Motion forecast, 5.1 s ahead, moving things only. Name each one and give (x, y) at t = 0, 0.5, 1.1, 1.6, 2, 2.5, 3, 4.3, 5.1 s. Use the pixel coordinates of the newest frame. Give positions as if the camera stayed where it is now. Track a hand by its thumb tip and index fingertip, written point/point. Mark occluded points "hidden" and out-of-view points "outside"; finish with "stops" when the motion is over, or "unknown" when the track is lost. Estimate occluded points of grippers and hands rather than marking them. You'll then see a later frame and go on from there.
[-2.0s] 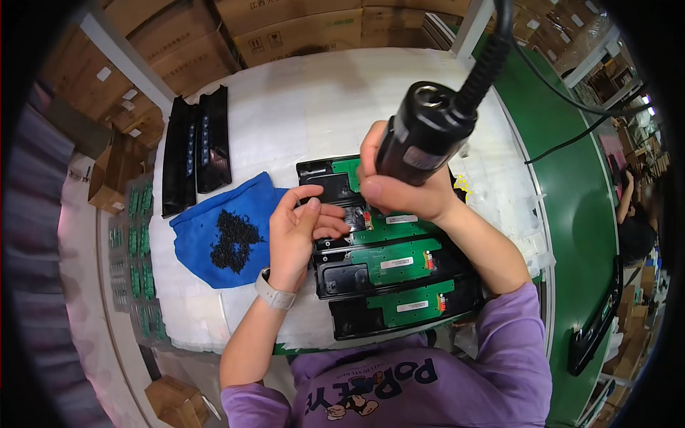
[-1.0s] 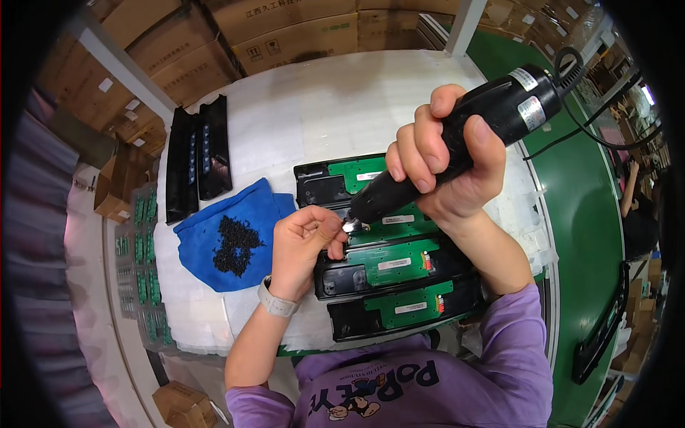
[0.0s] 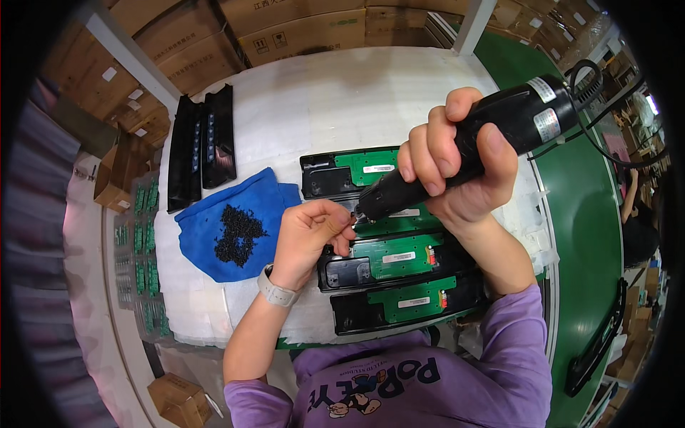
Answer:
black electric screwdriver: (469, 147) (463, 140) (411, 218) (381, 223) (413, 198) (472, 137) (462, 133) (457, 134) (519, 148)
left hand: (345, 209)/(349, 219) (332, 199)/(344, 200) (308, 187)/(324, 190) (336, 205)/(336, 194) (320, 193)/(331, 193) (349, 221)/(348, 214) (357, 229)/(353, 222) (218, 230)/(216, 227) (380, 228)/(379, 220)
right hand: (496, 130)/(456, 107) (472, 140)/(425, 122) (348, 267)/(354, 236) (337, 276)/(326, 239) (365, 260)/(350, 209) (516, 102)/(465, 90) (464, 101)/(435, 97) (404, 171)/(411, 154) (549, 149)/(494, 120)

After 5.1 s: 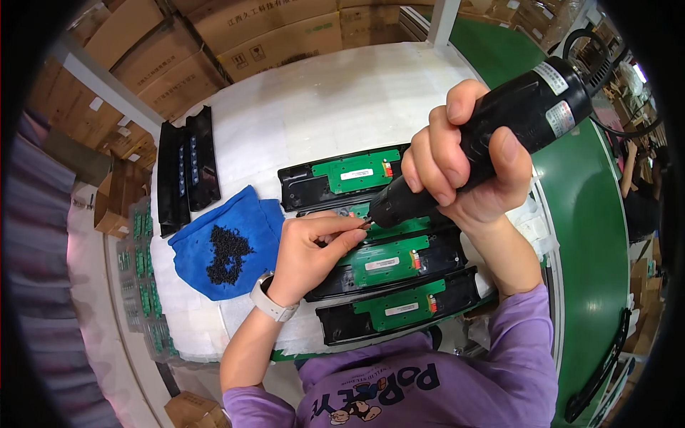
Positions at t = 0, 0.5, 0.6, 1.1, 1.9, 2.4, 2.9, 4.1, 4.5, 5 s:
black electric screwdriver: (484, 139) (454, 148) (457, 145) (465, 155) (431, 150) (416, 187) (458, 151) (430, 73) (429, 72) (422, 71)
left hand: (360, 236)/(360, 227) (357, 238)/(357, 232) (354, 236)/(354, 229) (350, 236)/(351, 226) (329, 221)/(335, 218) (341, 227)/(342, 220) (347, 240)/(348, 229) (334, 211)/(328, 183) unknown
right hand: (520, 135)/(453, 111) (467, 116)/(422, 110) (478, 110)/(434, 103) (503, 122)/(459, 103) (375, 192)/(374, 165) (353, 231)/(360, 210) (502, 119)/(452, 108) (401, 70)/(401, 69) (398, 73)/(398, 71) (389, 75)/(397, 82)

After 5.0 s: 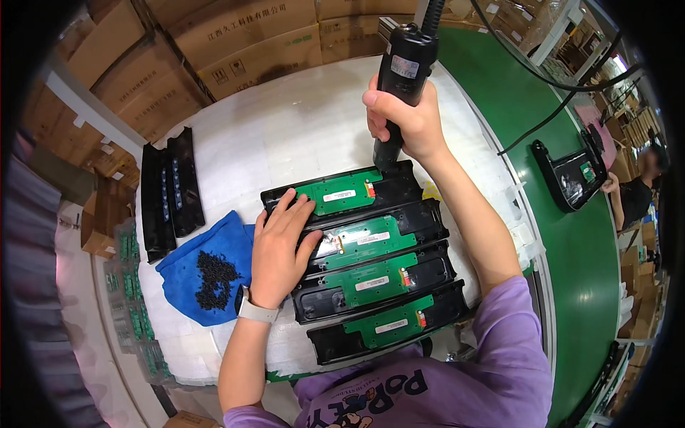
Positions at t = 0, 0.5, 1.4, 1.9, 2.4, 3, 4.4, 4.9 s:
black electric screwdriver: (400, 91) (434, 101) (471, 174) (479, 186) (462, 194) (447, 191) (482, 193) (491, 195)
left hand: (318, 232)/(311, 206) (267, 232)/(265, 221) (219, 251)/(229, 248) (329, 237)/(338, 236) (337, 251)/(343, 248) (307, 229)/(319, 222) (325, 237)/(339, 241) (336, 249)/(344, 241)
right hand: (367, 97)/(375, 103) (397, 105)/(391, 93) (409, 219)/(403, 167) (537, 188)/(464, 139) (528, 198)/(449, 153) (404, 232)/(385, 196) (522, 192)/(475, 154) (536, 202)/(478, 157)

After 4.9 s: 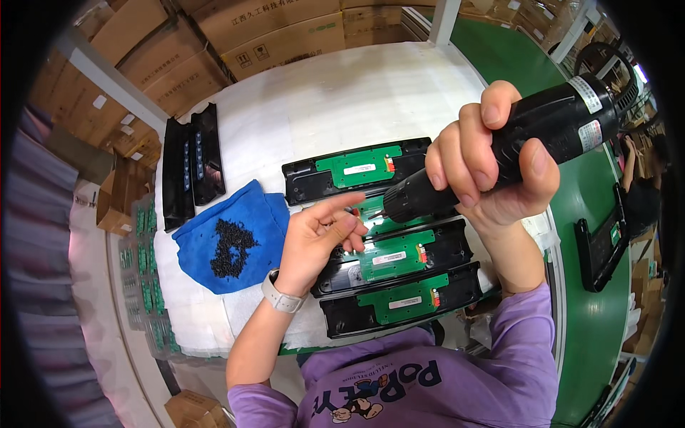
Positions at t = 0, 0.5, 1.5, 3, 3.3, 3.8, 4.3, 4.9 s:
black electric screwdriver: (505, 146) (493, 151) (477, 130) (490, 167) (488, 163) (479, 148) (458, 165) (500, 169)
left hand: (356, 216)/(364, 211) (359, 227)/(360, 230) (319, 194)/(327, 191) (370, 233)/(367, 234) (374, 237)/(375, 236) (318, 195)/(332, 194) (339, 201)/(341, 205) (373, 237)/(368, 235)
right hand: (548, 153)/(492, 112) (531, 153)/(478, 117) (445, 133)/(438, 122) (524, 141)/(491, 126) (515, 133)/(482, 123) (430, 172)/(430, 155) (398, 196)/(411, 177) (544, 149)/(505, 131)

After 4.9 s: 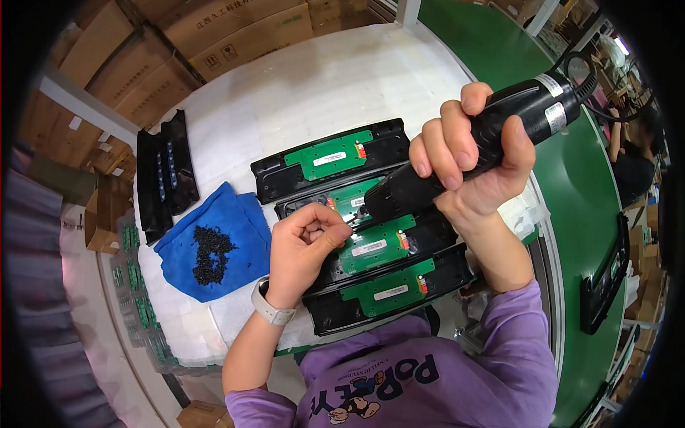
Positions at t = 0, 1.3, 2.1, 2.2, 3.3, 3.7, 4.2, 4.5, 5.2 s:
black electric screwdriver: (475, 144) (508, 155) (456, 206) (456, 214) (472, 167) (499, 163) (491, 181) (481, 181) (511, 144)
left hand: (349, 229)/(344, 227) (349, 230)/(336, 206) (346, 224)/(340, 217) (343, 225)/(338, 219) (223, 221)/(235, 219) (311, 208)/(325, 210) (342, 245)/(354, 240) (349, 252)/(357, 246) (292, 214)/(295, 211)
right hand: (524, 118)/(478, 102) (478, 184)/(454, 146) (399, 238)/(410, 209) (404, 243)/(409, 206) (484, 189)/(447, 146) (549, 177)/(489, 121) (561, 195)/(503, 144) (537, 200)/(472, 154) (474, 159)/(459, 137)

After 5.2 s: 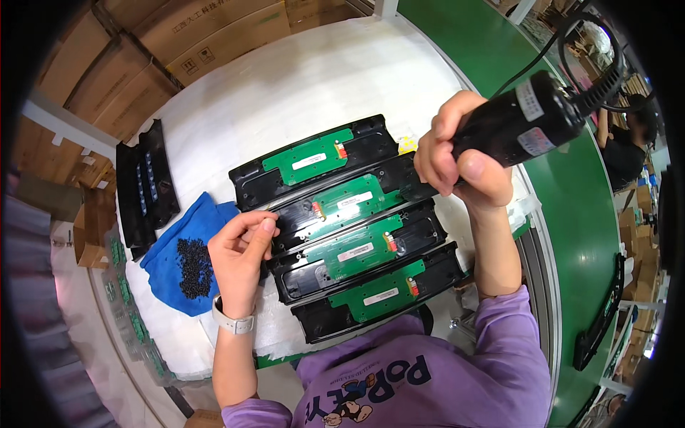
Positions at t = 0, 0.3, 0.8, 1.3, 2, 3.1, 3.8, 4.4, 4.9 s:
black electric screwdriver: (501, 137) (487, 127) (474, 149) (481, 175) (463, 162) (453, 156) (460, 176) (456, 161) (436, 194)
left hand: (273, 221)/(276, 217) (281, 219)/(287, 217) (282, 218)/(289, 220) (338, 255)/(347, 250) (336, 253)/(341, 243) (314, 233)/(317, 228) (335, 253)/(338, 248) (304, 232)/(318, 228) (311, 234)/(320, 235)
right hand: (461, 156)/(444, 131) (437, 159)/(430, 134) (402, 187)/(416, 162) (554, 169)/(498, 133) (494, 138)/(443, 121) (407, 203)/(386, 169) (501, 164)/(450, 143) (386, 219)/(385, 180) (358, 250)/(370, 221)

